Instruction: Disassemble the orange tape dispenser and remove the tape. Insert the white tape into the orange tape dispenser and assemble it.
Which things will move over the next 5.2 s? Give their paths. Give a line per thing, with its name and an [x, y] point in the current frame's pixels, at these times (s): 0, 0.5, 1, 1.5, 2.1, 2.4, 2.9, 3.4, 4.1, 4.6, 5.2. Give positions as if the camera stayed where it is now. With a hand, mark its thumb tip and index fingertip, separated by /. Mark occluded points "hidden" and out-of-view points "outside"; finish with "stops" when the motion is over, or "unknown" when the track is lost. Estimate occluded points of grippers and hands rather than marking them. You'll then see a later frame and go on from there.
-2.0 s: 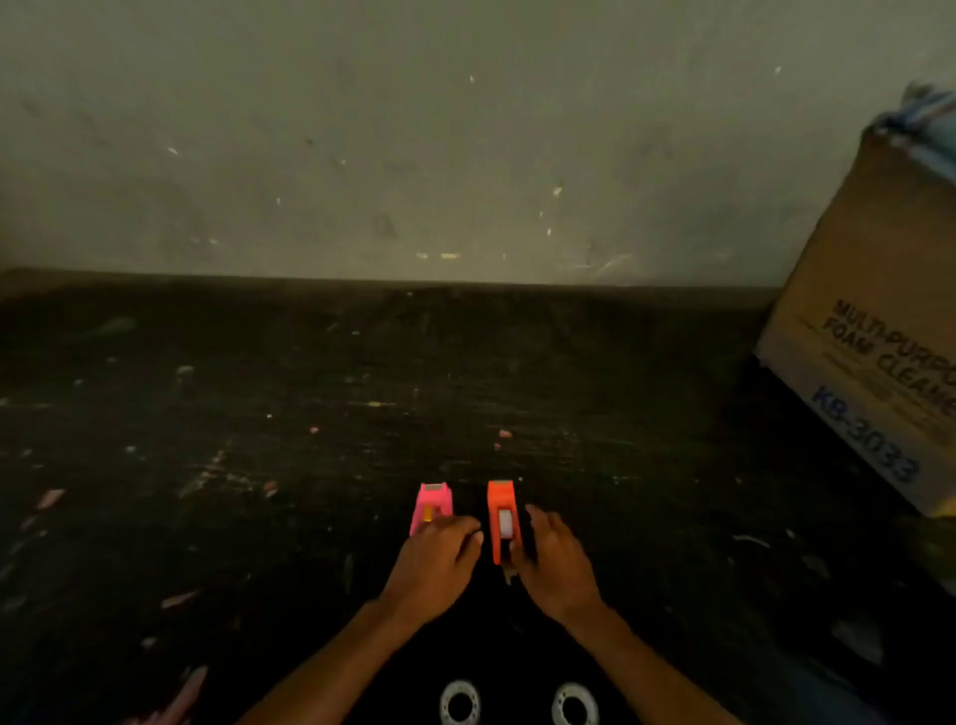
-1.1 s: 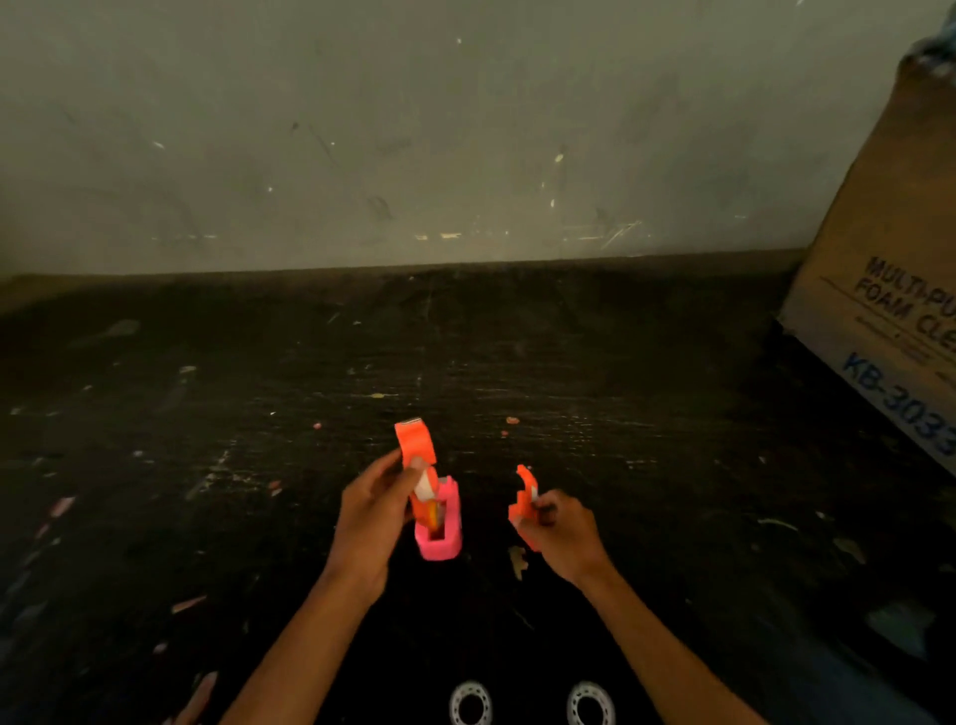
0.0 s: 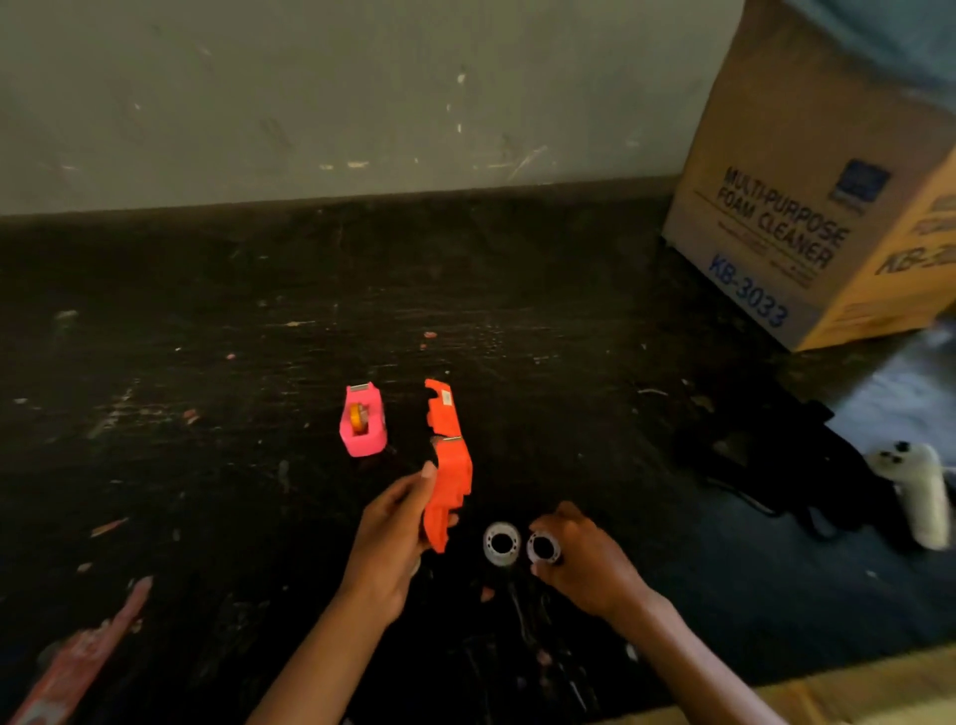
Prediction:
orange tape dispenser body: [448, 490] [419, 493] [421, 479] [375, 452] [394, 452] [402, 457] [405, 453] [397, 438] [398, 447] [402, 445] [423, 441]
orange dispenser side cover: [441, 408] [441, 408] [441, 408] [439, 402] [418, 442] [433, 452] [422, 455] [416, 441] [415, 462] [416, 452] [436, 446]
white tape roll: [500, 543] [472, 503] [430, 496] [375, 460] [395, 464] [406, 474] [409, 474] [403, 457] [405, 472] [399, 474] [419, 463]
left hand: [436, 469]/[454, 476] [413, 488]/[415, 468] [410, 477]/[418, 454] [357, 447]/[376, 435] [380, 448]/[404, 438] [392, 451]/[403, 431] [392, 460]/[398, 428] [380, 433]/[417, 421] [405, 428]/[412, 406] [407, 446]/[395, 399] [431, 430]/[419, 401]
right hand: [530, 562]/[525, 526] [478, 531]/[467, 485] [437, 525]/[421, 467] [431, 408]/[437, 411] [424, 456]/[413, 425] [435, 474]/[429, 433] [422, 476]/[410, 444] [418, 462]/[400, 423] [408, 402]/[397, 399] [413, 368]/[399, 379] [441, 373]/[428, 382]

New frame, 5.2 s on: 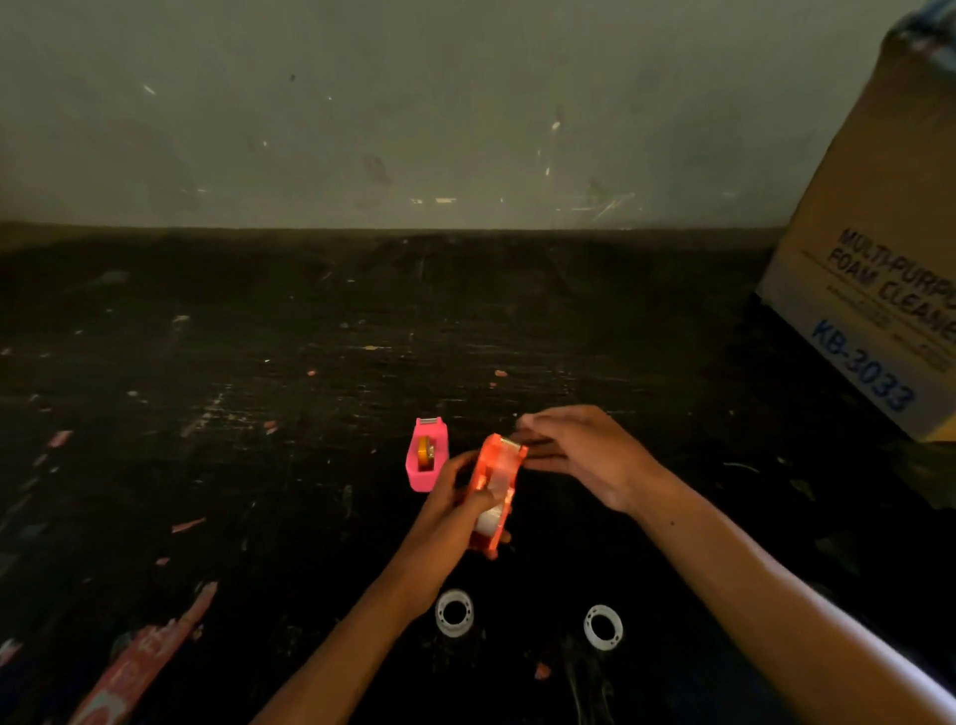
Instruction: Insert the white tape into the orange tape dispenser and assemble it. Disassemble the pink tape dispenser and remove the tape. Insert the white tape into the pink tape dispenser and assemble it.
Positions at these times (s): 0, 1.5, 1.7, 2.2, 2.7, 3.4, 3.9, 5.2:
orange tape dispenser body: [494, 492] hidden [510, 459] stops
orange dispenser side cover: [508, 501] hidden [524, 473] stops
white tape roll: [488, 516] hidden [515, 467] stops
white tape roll: [454, 613] [454, 613] [454, 613] [454, 613] [454, 613] [454, 613] [440, 594] [428, 550]
yellow tape roll: [424, 451] [424, 451] [426, 451] [435, 449] [455, 543] [499, 636] hidden [505, 638]
small clear tape spindle: hidden hidden hidden hidden [440, 543] [413, 586] [372, 611] [416, 550]
left hand: [506, 484]/[494, 450] [451, 472]/[426, 448] [445, 473]/[434, 453] [436, 492]/[420, 465] [440, 533]/[463, 544] [405, 586]/[420, 579] [358, 614]/[372, 593] [415, 558]/[430, 534]
right hand: [520, 424]/[506, 431] [477, 441]/[465, 434] [420, 444]/[423, 453] [425, 442]/[432, 450] [444, 561]/[438, 533] outside/[491, 704] [437, 618]/[438, 565] [433, 585]/[419, 525]

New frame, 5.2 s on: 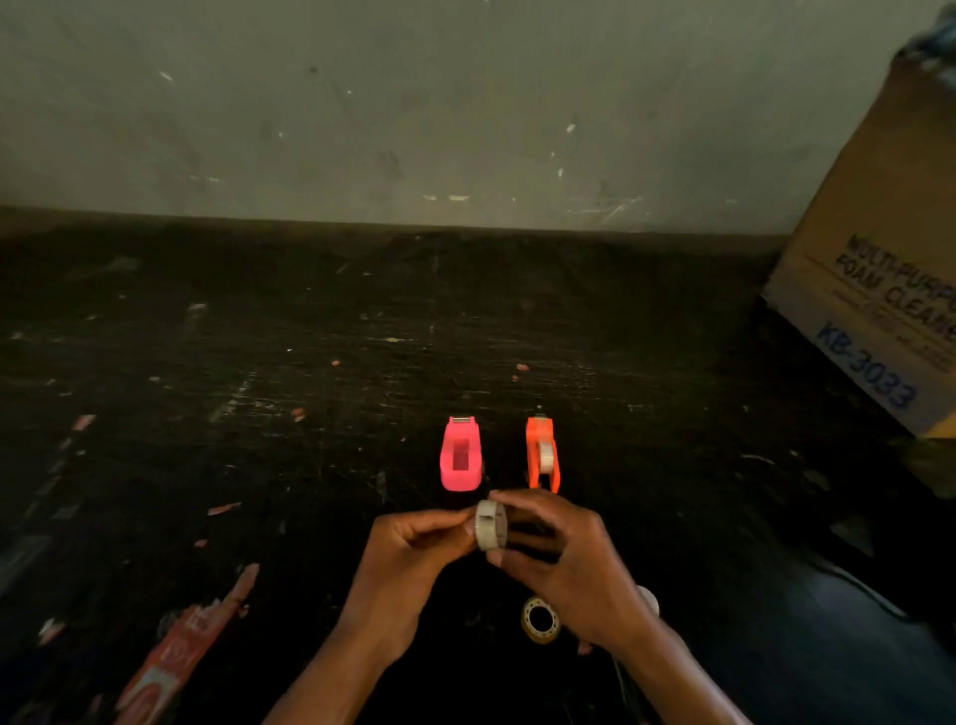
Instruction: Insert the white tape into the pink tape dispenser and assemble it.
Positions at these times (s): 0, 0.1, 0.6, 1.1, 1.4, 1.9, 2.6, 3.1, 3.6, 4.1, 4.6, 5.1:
white tape roll: [647, 601] [647, 601] [647, 601] [647, 601] [647, 601] [647, 601] [647, 601] [647, 601] [647, 601] [647, 601] [546, 599] [396, 475]
white tape roll: [490, 525] [485, 511] [458, 440] [463, 444] stops
yellow tape roll: [541, 619] [541, 619] [541, 619] [541, 619] [541, 619] [541, 619] [541, 619] [541, 619] [541, 619] [541, 619] [460, 585] [343, 479]
left hand: [476, 533]/[488, 510] [471, 517]/[485, 496] [466, 470]/[462, 432] [462, 471]/[455, 437] [470, 472]/[456, 432] [470, 461]/[472, 432] [463, 474]/[463, 440] [462, 466]/[465, 432] [464, 469]/[465, 434] [542, 575]/[545, 526] [469, 602]/[482, 552] [338, 485]/[349, 447]
right hand: [494, 558]/[485, 499] [487, 542]/[478, 491] [459, 445]/[450, 422] [462, 443]/[455, 430] [461, 445]/[460, 434] [462, 431]/[457, 435] [467, 414]/[461, 419] [468, 413]/[463, 422] [472, 395]/[474, 408] [623, 536]/[617, 536] [538, 622]/[535, 585] [394, 484]/[394, 452]

